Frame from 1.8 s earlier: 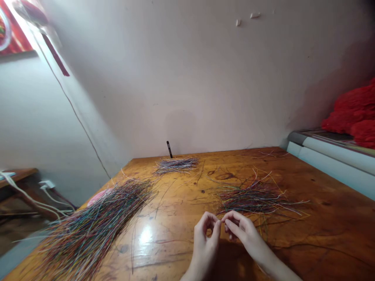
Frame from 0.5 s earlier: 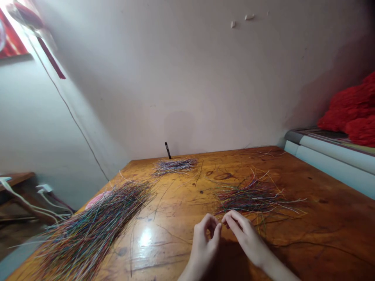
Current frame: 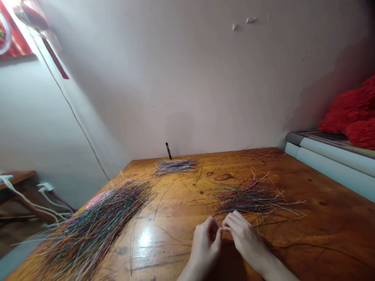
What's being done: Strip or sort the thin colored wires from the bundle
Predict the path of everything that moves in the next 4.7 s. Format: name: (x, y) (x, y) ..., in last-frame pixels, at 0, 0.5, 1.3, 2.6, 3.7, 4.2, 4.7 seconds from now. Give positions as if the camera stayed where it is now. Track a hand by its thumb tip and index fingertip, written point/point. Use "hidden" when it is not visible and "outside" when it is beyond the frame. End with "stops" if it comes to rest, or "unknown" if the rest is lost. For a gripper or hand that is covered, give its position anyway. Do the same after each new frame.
thin dark wire: (189, 246) (160, 211) hidden hidden hidden hidden hidden
left hand: (222, 229)/(221, 238) (175, 205)/(177, 208) (126, 210)/(121, 204) (125, 210)/(128, 205) (132, 209)/(131, 209) (148, 209)/(149, 207) (146, 210)/(146, 211)
right hand: (226, 225)/(225, 236) (224, 225)/(223, 232) (219, 238)/(218, 244) (219, 240)/(218, 246) (222, 229)/(219, 233) (223, 229)/(220, 235) (222, 230)/(219, 237)

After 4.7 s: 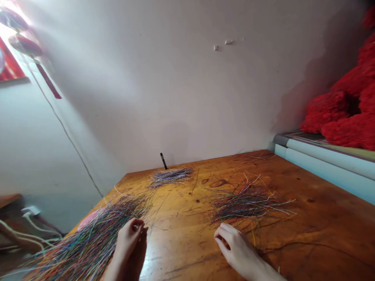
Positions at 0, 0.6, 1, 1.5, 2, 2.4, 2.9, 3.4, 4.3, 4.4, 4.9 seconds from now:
thin grey-white wire: hidden (141, 216) (169, 217) (176, 240) (176, 242) (176, 241) (176, 241) (177, 241) (208, 255) (209, 258) (209, 253)
left hand: (143, 225)/(143, 226) (139, 221)/(140, 220) (165, 223)/(170, 217) (201, 255)/(209, 246) (202, 256)/(209, 250) (202, 255)/(209, 251) (203, 255)/(208, 253) (203, 256)/(209, 255) (210, 248)/(209, 256) (210, 247)/(209, 257) (212, 244)/(210, 254)
right hand: (220, 238)/(217, 246) (219, 239)/(217, 246) (213, 241)/(212, 248) (208, 244)/(211, 247) (211, 245)/(210, 246) (214, 247)/(211, 251) (214, 246)/(211, 251) (214, 248)/(213, 252) (217, 250)/(214, 258) (217, 250)/(214, 259) (218, 246)/(215, 255)

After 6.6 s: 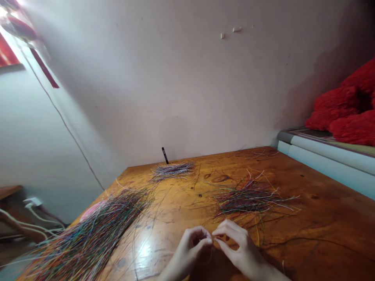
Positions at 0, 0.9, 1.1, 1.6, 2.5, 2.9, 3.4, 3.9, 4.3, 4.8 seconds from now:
thin grey-white wire: (212, 248) (209, 252) (209, 253) (209, 252) (208, 255) (213, 259) (213, 255) (209, 238) (206, 231) (216, 219)
left hand: (213, 241)/(212, 247) (215, 244)/(211, 247) (214, 242)/(210, 241) (215, 240)/(206, 231) (213, 245)/(208, 233) (214, 248)/(210, 237) (214, 245)/(213, 243) (211, 238)/(205, 232) (205, 229)/(197, 224) (218, 216)/(208, 215)
right hand: (217, 240)/(214, 243) (217, 238)/(216, 245) (216, 236)/(214, 242) (217, 241)/(213, 243) (223, 248)/(211, 243) (219, 246)/(213, 248) (219, 244)/(215, 248) (219, 241)/(213, 233) (208, 274)/(198, 255) (216, 240)/(204, 258)

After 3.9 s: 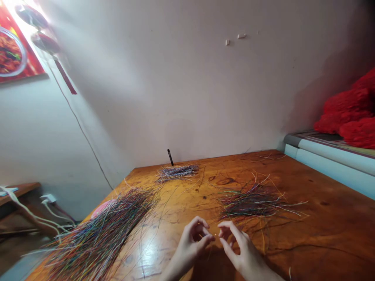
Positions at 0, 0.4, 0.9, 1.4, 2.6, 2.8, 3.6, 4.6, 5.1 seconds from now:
thin grey-white wire: (214, 238) (210, 231) (220, 219) (217, 198) hidden hidden hidden hidden hidden
left hand: (215, 238)/(209, 232) (209, 229)/(202, 224) (223, 216)/(213, 215) (220, 194)/(207, 197) (132, 215)/(134, 212) (131, 215)/(124, 207) (143, 209)/(142, 202) (211, 223)/(209, 219) (223, 239)/(222, 238)
right hand: (223, 242)/(218, 234) (213, 272)/(203, 254) (221, 239)/(209, 257) (220, 235)/(213, 277) (232, 226)/(227, 226) (230, 226)/(224, 226) (228, 227)/(220, 227) unknown

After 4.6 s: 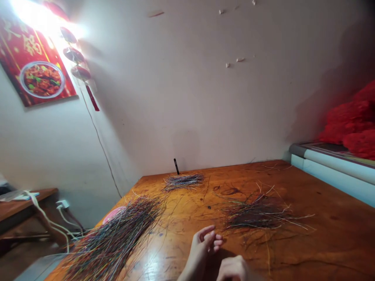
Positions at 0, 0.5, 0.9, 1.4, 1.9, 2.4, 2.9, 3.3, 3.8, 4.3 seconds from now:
thin yellow wire: (268, 253) (268, 253) (268, 253) (268, 253) (266, 256) (265, 258) (251, 208) (264, 186) (222, 229) (223, 243)
left hand: (216, 231)/(214, 228) (226, 245)/(227, 246) (226, 243)/(227, 244) (227, 244)/(232, 251) (220, 235)/(223, 239) (220, 236)/(224, 241) (222, 237)/(228, 242) (221, 236)/(227, 239) (219, 234)/(223, 228) (225, 240)/(233, 250)

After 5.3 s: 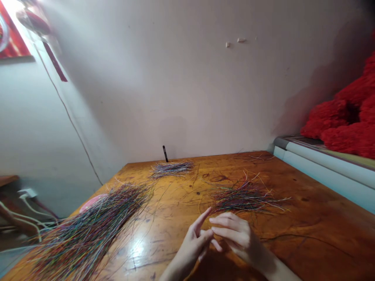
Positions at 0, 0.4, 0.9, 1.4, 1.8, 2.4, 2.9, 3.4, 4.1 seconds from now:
thin yellow wire: (210, 229) (209, 227) (209, 223) (210, 222) (210, 223) (209, 221) (208, 222) (213, 227) (208, 255)
left hand: (213, 229)/(211, 210) (211, 222)/(207, 224) (210, 220)/(210, 229) (212, 224)/(215, 228) (213, 225)/(215, 228) (213, 225)/(214, 226) (212, 225)/(213, 226) (214, 227)/(216, 226) (217, 235)/(219, 243)
right hand: (220, 237)/(210, 234) (220, 233)/(211, 233) (219, 231)/(213, 230) (218, 227)/(212, 224) (218, 226)/(213, 227) (218, 222)/(215, 228) (216, 223)/(215, 230) (217, 220)/(218, 228) (217, 226)/(219, 233)

